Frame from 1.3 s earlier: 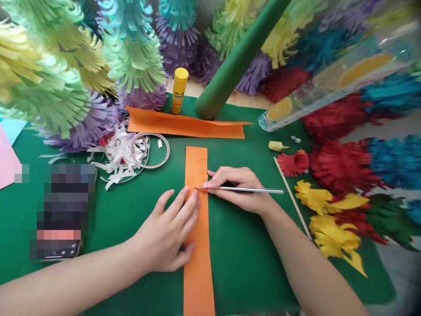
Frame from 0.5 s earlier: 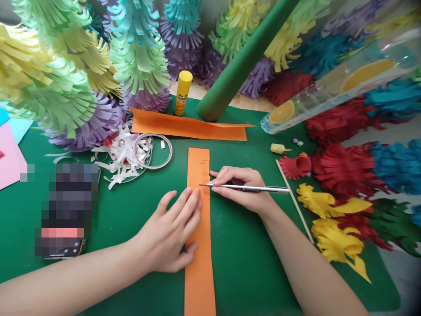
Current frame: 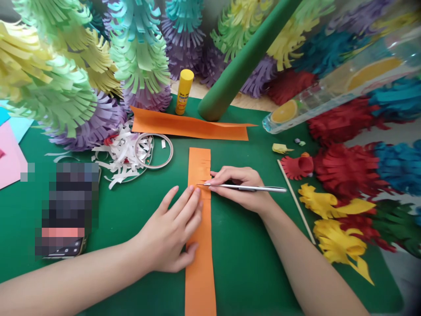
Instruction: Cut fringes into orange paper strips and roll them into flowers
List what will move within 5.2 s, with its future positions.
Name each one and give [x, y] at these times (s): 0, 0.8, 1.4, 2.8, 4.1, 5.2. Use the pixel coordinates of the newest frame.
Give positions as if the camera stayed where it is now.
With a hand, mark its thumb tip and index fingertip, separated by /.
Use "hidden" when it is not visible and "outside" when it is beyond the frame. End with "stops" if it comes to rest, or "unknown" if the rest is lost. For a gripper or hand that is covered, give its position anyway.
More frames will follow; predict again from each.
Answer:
silver craft knife: [243, 188] [244, 188] [250, 182] [242, 181] [241, 176] [242, 177]
left hand: [198, 241]/[202, 205] [196, 238]/[200, 205] [198, 238]/[204, 200] [201, 234]/[202, 196] [201, 224]/[203, 190] [200, 223]/[201, 190]
right hand: [210, 187]/[211, 187] [211, 187]/[211, 189] [215, 183]/[218, 182] [211, 182]/[210, 181] [210, 177]/[211, 175] [211, 178]/[211, 176]

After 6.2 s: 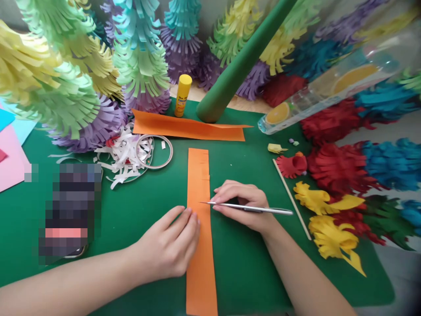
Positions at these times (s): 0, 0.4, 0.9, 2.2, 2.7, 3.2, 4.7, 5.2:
silver craft knife: [247, 208] [243, 210] [243, 211] [265, 206] [253, 205] [253, 203] [252, 208] [255, 204]
flat orange paper strip with fringe cuts: [201, 228] [201, 226] [200, 227] [200, 227] [201, 222] stops
left hand: [191, 240]/[201, 226] [192, 240]/[199, 224] [191, 240]/[200, 223] [195, 241]/[199, 224] [196, 244]/[202, 216] [196, 243]/[203, 219] stops
right hand: [215, 208]/[216, 206] [211, 210]/[213, 210] [211, 210]/[214, 210] [230, 206]/[236, 209] [222, 202]/[224, 202] [221, 202]/[224, 200] [220, 206]/[222, 209] [224, 203]/[229, 204]

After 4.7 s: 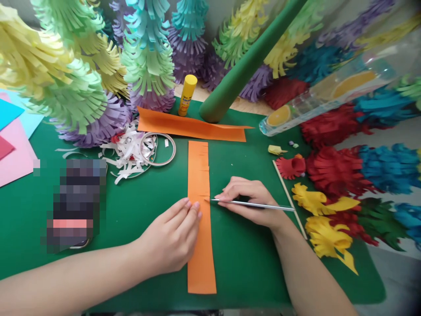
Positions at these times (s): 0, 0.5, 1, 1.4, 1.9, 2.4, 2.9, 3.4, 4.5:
silver craft knife: [251, 205] [254, 201] [253, 203] [245, 203] [242, 204] [250, 207] [260, 205] [249, 205] [246, 207]
left hand: [194, 236]/[202, 215] [195, 238]/[201, 218] [198, 241]/[202, 214] [197, 238]/[200, 214] [196, 236]/[201, 213] [195, 235]/[201, 214] [195, 236]/[202, 214] [196, 236]/[205, 215] [200, 242]/[204, 214]
right hand: [220, 202]/[222, 205] [224, 200]/[229, 201] [219, 201]/[223, 201] [213, 203]/[217, 202] [213, 203]/[215, 203] [218, 203]/[220, 207] [226, 202]/[232, 206] [218, 202]/[223, 203] [215, 206]/[217, 205]

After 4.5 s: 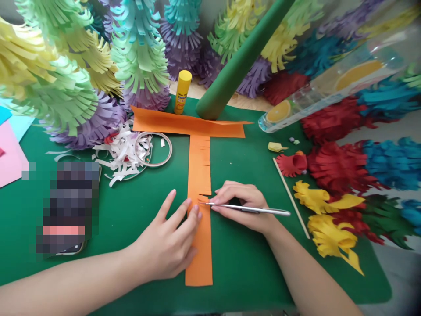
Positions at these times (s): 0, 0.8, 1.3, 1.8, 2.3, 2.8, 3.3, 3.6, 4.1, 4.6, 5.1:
silver craft knife: [246, 208] [246, 212] [261, 210] [257, 208] [246, 210] [248, 215] [246, 215] [245, 216] [246, 215] [246, 215] [247, 220]
left hand: [199, 245]/[202, 216] [197, 243]/[201, 216] [198, 242]/[201, 215] [196, 242]/[206, 219] [197, 242]/[206, 218] [194, 240]/[202, 225] stops
right hand: [213, 207]/[215, 206] [213, 207]/[217, 209] [225, 206]/[232, 212] [222, 206]/[230, 207] [214, 208]/[218, 207] [213, 212]/[216, 212] [213, 214]/[216, 213] [212, 214]/[215, 213] [213, 214]/[216, 213] [212, 213]/[216, 212] [213, 213]/[216, 217]

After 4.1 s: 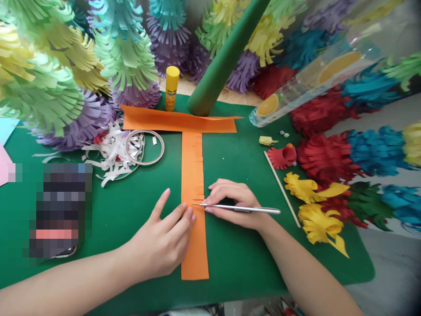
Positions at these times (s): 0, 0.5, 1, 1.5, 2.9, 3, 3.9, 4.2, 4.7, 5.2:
silver craft knife: [237, 208] [237, 207] [238, 213] [251, 211] [241, 206] [240, 207] [239, 210] [242, 210] [251, 208] [254, 210]
left hand: [189, 237]/[197, 220] [188, 237]/[197, 219] [188, 239]/[197, 218] [190, 239]/[197, 219] [191, 244]/[197, 213] [192, 245]/[196, 214] [192, 243]/[195, 217] stops
right hand: [206, 209]/[209, 208] [205, 208]/[209, 207] [206, 208]/[209, 211] [218, 206]/[223, 213] [209, 206]/[213, 205] [207, 206]/[211, 204] [206, 206]/[208, 208] [211, 205]/[215, 209] [219, 204]/[227, 209] [220, 202]/[229, 211]

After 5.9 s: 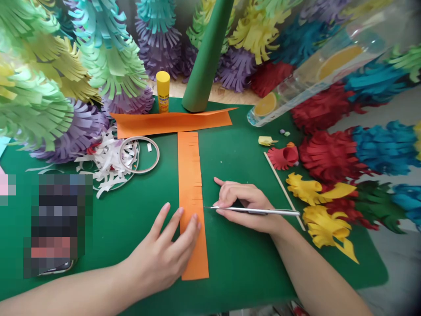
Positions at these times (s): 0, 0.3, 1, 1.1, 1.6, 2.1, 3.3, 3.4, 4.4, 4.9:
silver craft knife: [253, 211] [242, 215] [238, 221] [238, 220] [240, 227] [259, 220] [239, 215] [239, 215] [253, 217] [251, 211]
flat orange paper strip with fringe cuts: [191, 202] [191, 203] [192, 203] [191, 203] [191, 202] [191, 201] [191, 192] stops
left hand: [189, 251]/[201, 229] [195, 259]/[200, 229] [194, 272]/[198, 234] [194, 272]/[197, 232] [195, 271]/[199, 233] [195, 270]/[198, 232] [196, 265]/[197, 226] stops
right hand: [217, 209]/[226, 214] [211, 211]/[216, 214] [206, 219]/[208, 220] [206, 219]/[208, 220] [208, 220]/[210, 224] [223, 216]/[228, 222] [208, 214]/[210, 214] [208, 215]/[209, 214] [220, 213]/[225, 219] [217, 211]/[222, 212]

